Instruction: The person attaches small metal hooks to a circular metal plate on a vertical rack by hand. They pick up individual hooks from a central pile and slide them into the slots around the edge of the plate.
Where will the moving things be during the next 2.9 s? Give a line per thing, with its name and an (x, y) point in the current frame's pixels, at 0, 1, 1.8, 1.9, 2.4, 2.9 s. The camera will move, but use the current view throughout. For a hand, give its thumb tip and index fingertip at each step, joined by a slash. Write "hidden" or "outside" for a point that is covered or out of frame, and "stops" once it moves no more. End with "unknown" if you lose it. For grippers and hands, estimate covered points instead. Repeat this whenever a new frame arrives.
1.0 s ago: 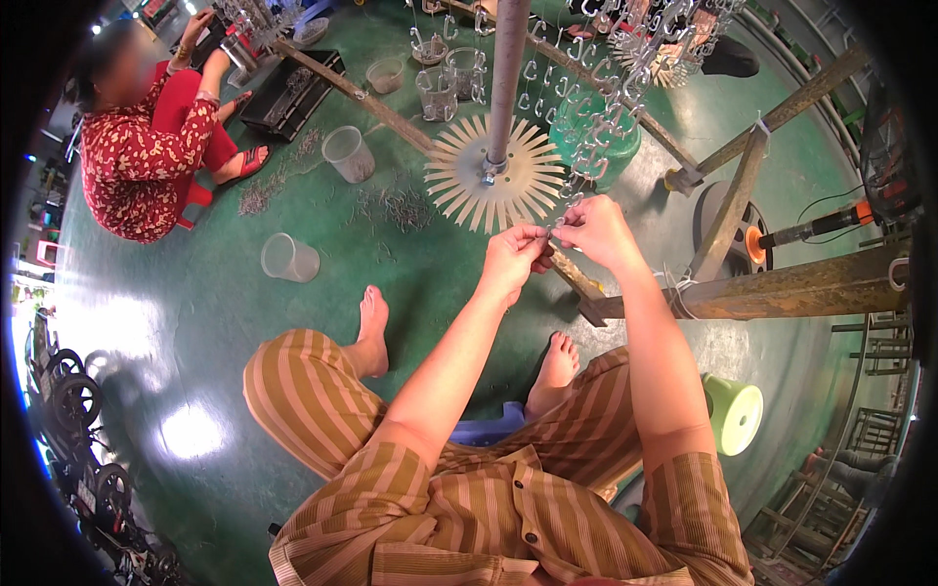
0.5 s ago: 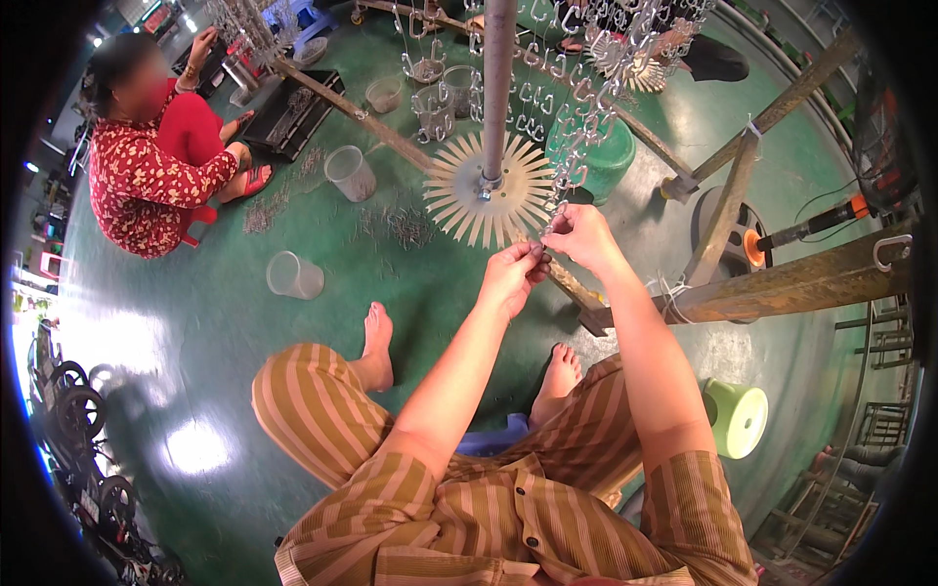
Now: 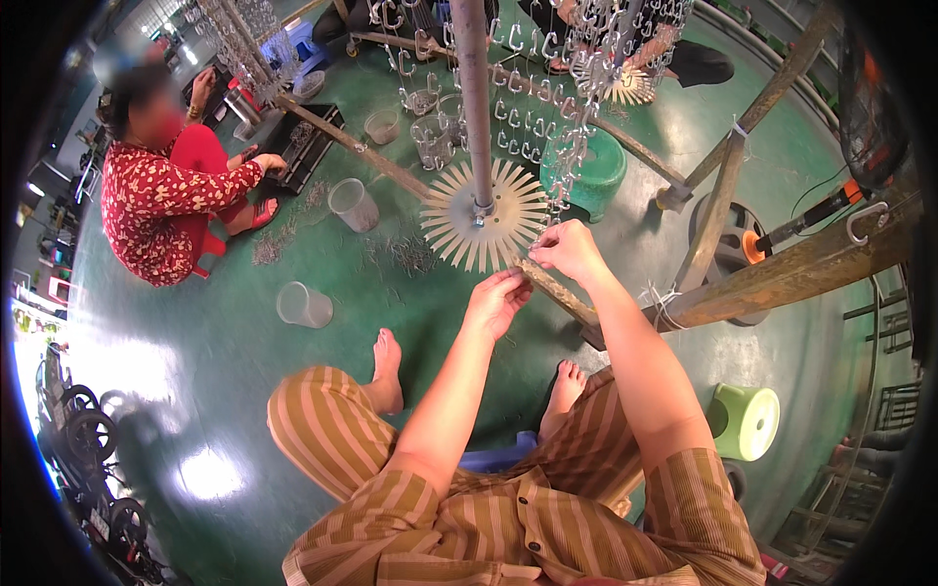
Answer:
bunch of small dark metal hooks: (517, 293) (505, 278) (509, 270) stops
left hand: (517, 276)/(521, 270) (501, 259)/(511, 258) stops

